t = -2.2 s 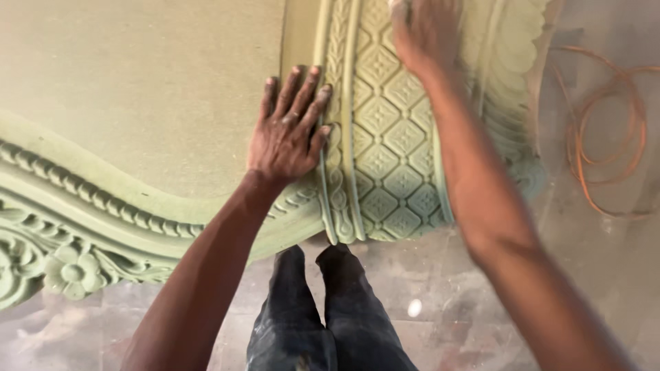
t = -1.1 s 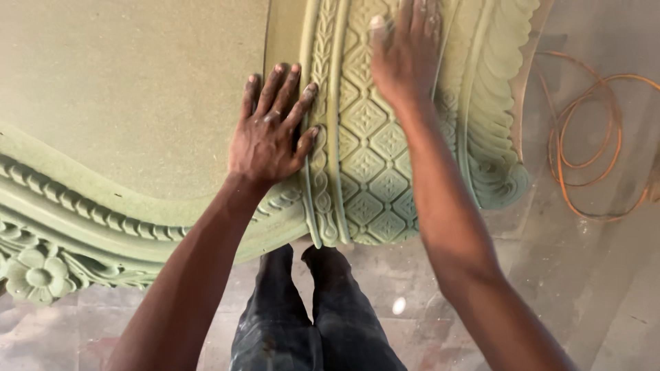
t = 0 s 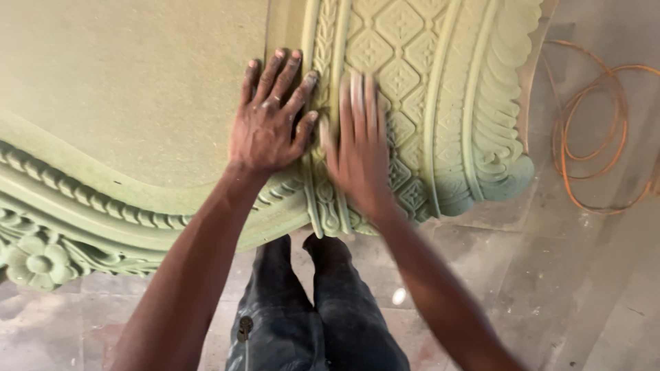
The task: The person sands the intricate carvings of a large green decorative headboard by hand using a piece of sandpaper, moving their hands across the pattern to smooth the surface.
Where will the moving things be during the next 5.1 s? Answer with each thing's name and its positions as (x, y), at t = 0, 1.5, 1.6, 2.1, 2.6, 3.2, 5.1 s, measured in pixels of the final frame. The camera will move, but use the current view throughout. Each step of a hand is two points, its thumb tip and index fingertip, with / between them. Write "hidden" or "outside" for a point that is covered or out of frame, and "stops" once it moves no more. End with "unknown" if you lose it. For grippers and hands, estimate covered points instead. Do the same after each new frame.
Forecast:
small folded piece of sandpaper: hidden hidden hidden (353, 255) (374, 133) outside hidden
left hand: (315, 112)/(312, 68) (292, 75)/(268, 31) (296, 78)/(272, 30) (321, 88)/(317, 47) (321, 217)/(334, 182) (288, 108)/(298, 55) (294, 215)/(278, 181)
right hand: (329, 123)/(353, 82) (329, 122)/(338, 79) (339, 35)/(347, 7) (365, 271)/(357, 242) (383, 160)/(372, 140) (329, 11)/outside unknown

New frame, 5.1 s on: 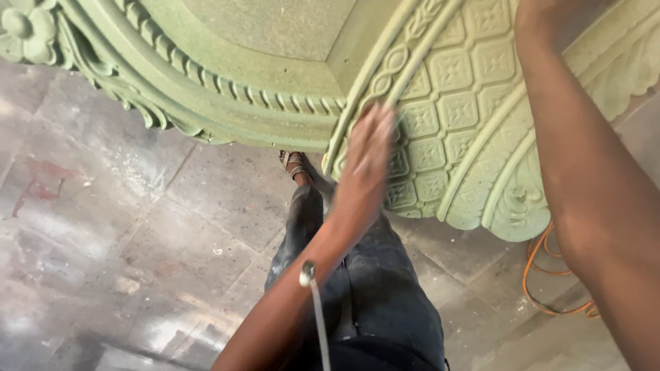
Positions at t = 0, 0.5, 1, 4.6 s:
left hand: (365, 161)/(385, 114) (401, 124)/(419, 80) (361, 193)/(378, 160) (213, 37)/(214, 40)

